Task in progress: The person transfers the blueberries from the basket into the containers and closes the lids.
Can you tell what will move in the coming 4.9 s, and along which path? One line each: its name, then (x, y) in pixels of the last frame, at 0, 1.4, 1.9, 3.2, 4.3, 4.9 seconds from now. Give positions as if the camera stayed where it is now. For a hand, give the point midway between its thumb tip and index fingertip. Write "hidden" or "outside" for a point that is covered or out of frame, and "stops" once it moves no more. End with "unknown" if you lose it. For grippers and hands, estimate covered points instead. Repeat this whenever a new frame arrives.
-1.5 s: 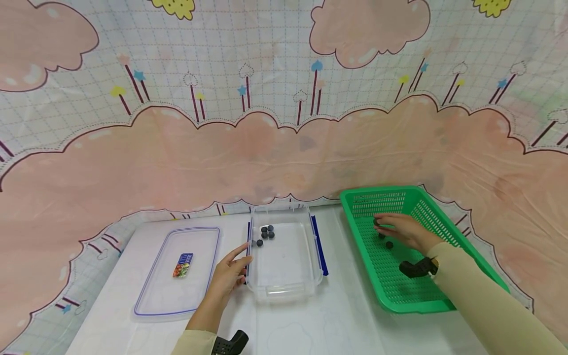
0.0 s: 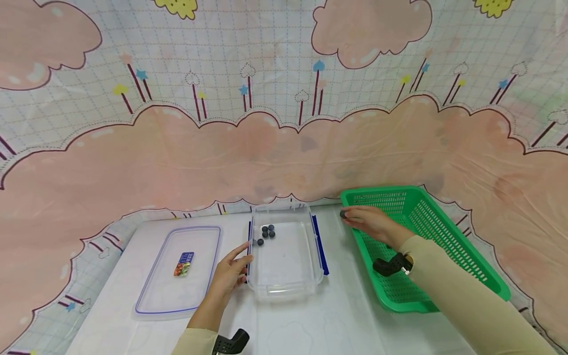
dark blueberry: (343, 214) (301, 220) (285, 220) (276, 235) (266, 244) (266, 244)
right hand: (336, 213) (296, 218) (280, 219) (269, 234) (380, 205) (377, 229)

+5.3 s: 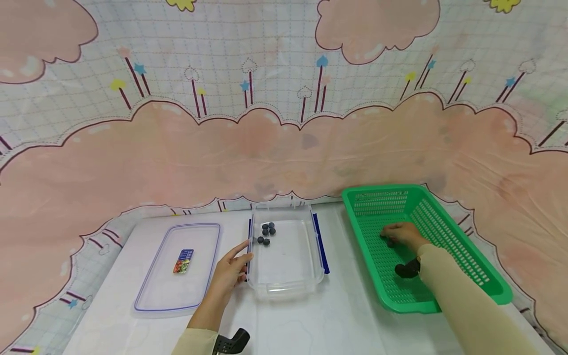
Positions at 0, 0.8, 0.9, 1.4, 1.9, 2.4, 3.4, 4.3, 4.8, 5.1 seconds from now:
dark blueberry: (383, 234) (383, 234) (383, 234) (385, 232) (388, 230) (386, 224) (380, 215) (369, 210) (358, 212) (353, 212)
right hand: (376, 231) (376, 233) (376, 232) (379, 228) (382, 226) (380, 221) (374, 210) (365, 207) (354, 209) (349, 208)

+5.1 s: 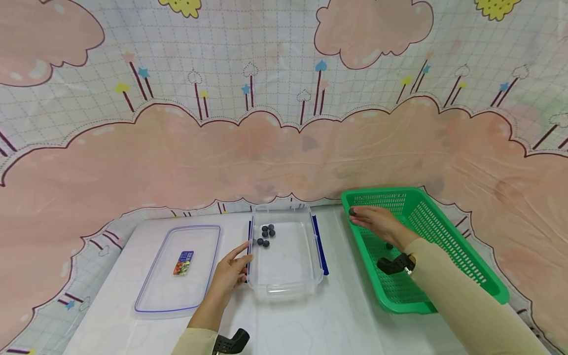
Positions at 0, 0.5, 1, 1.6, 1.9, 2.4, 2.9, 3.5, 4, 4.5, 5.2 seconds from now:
dark blueberry: (351, 212) (341, 209) (325, 210) (310, 214) (302, 215) (287, 218) (278, 222) (273, 235) (273, 240) (276, 245) (276, 245)
right hand: (348, 209) (337, 207) (322, 208) (307, 212) (299, 213) (283, 216) (273, 221) (267, 233) (270, 234) (320, 200) (380, 227)

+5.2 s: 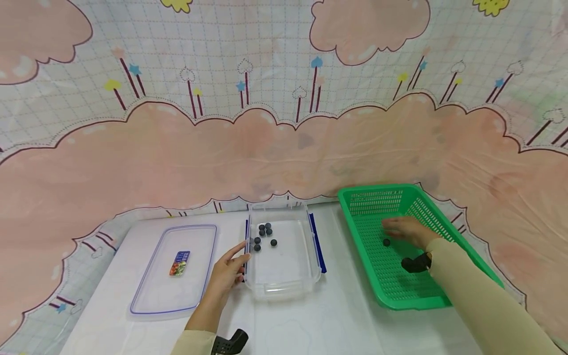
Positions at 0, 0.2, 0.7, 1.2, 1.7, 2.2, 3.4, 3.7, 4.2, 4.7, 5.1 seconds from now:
dark blueberry: (386, 242) (386, 242) (386, 241) (385, 241) (385, 236) (381, 230) (367, 221) (365, 220) (360, 221) (354, 220) (343, 222)
right hand: (377, 223) (375, 229) (378, 239) (378, 239) (378, 236) (375, 226) (361, 217) (359, 216) (354, 217) (347, 217) (338, 219)

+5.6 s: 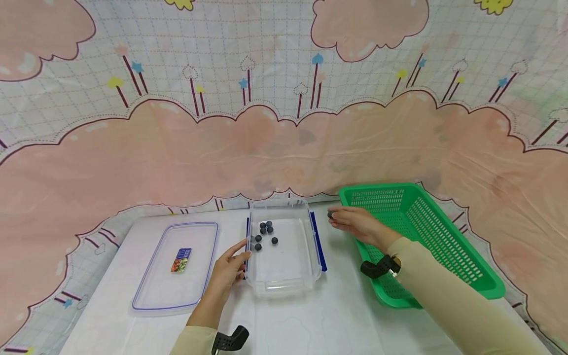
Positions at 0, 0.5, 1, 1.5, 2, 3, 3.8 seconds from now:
dark blueberry: (330, 214) (320, 212) (311, 214) (299, 212) (289, 212) (278, 228) (278, 231)
right hand: (325, 213) (315, 211) (306, 212) (294, 210) (283, 210) (272, 226) (271, 230)

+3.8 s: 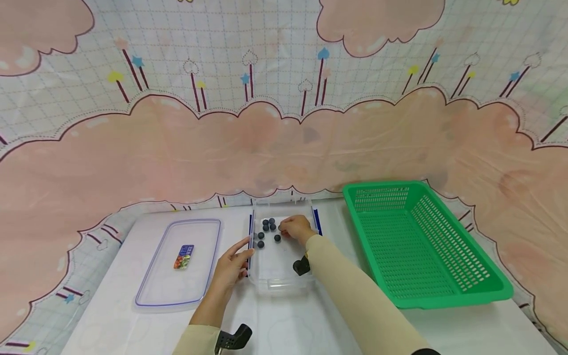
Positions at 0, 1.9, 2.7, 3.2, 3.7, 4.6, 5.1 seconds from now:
clear lid with blue rim: (183, 260) (183, 260) (179, 267) (178, 268) (174, 266) (215, 244) (251, 236)
left hand: (246, 244) (144, 257) (145, 262) (143, 263) (139, 263) (178, 240) (213, 229)
right hand: (274, 227) (205, 281) (201, 282) (202, 281) (203, 276) (247, 253) (280, 246)

